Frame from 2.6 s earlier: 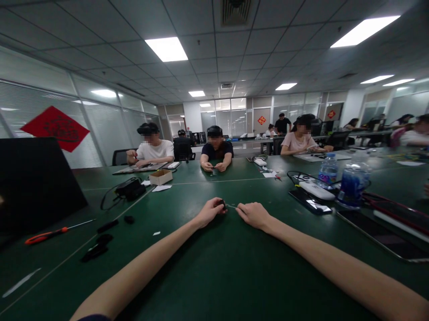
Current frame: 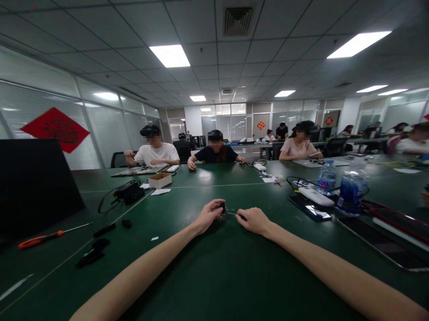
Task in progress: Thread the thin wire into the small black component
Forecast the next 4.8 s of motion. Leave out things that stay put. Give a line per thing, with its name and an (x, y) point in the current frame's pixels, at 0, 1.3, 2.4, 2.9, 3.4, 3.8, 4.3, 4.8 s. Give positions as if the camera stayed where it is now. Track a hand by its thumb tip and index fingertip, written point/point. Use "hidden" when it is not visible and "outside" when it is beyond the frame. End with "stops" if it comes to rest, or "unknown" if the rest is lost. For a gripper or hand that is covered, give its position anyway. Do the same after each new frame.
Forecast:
small black component: (223, 209) (223, 209) (228, 215) (227, 216) (227, 214) (226, 213) (224, 212) (223, 210)
left hand: (223, 208)/(224, 201) (224, 209)/(226, 205) (230, 220)/(232, 214) (229, 221)/(230, 214) (229, 218)/(230, 212) (229, 218)/(229, 214) (226, 214)/(228, 211) (225, 212)/(227, 211)

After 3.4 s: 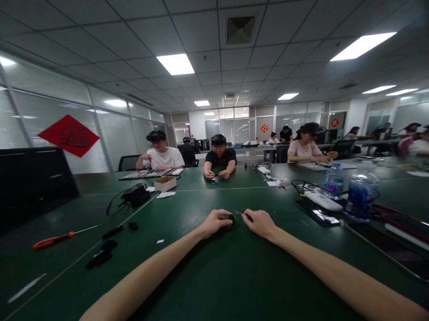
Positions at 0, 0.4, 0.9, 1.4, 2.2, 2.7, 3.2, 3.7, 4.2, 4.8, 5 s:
left hand: (234, 223)/(234, 217) (233, 222)/(234, 218) (231, 218)/(233, 215) (229, 216)/(231, 215) (224, 215)/(228, 214) (223, 217)/(227, 213) (227, 216)/(228, 213) (231, 216)/(230, 215) (230, 215)/(229, 214) (229, 214)/(229, 214) (229, 214)/(229, 209)
right hand: (245, 216)/(245, 218) (244, 216)/(246, 217) (244, 217)/(245, 218) (243, 219)/(244, 219) (243, 221)/(244, 222) (242, 223)/(244, 224) (242, 222)/(244, 223) (244, 216)/(246, 218) (247, 213)/(244, 209) (244, 216)/(239, 208) (245, 218)/(242, 215)

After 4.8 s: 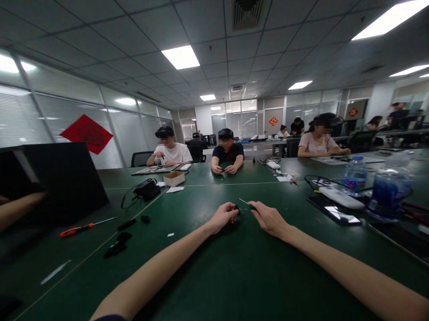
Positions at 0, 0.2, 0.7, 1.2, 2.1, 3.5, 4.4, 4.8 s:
thin metal tool with black handle: (251, 205) (253, 210) (252, 215) stops
right hand: (255, 213)/(249, 204) (255, 215)/(252, 212) (252, 217)/(254, 219) stops

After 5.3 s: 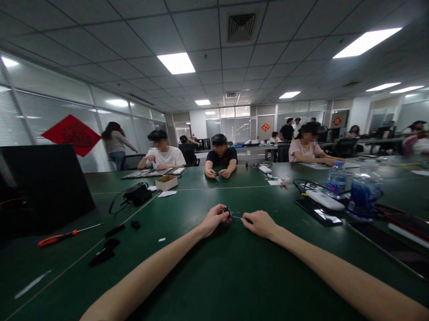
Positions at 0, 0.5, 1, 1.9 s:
left hand: (229, 213)/(229, 211) (230, 214)/(231, 213) (231, 214)/(231, 213) (234, 218)/(235, 218)

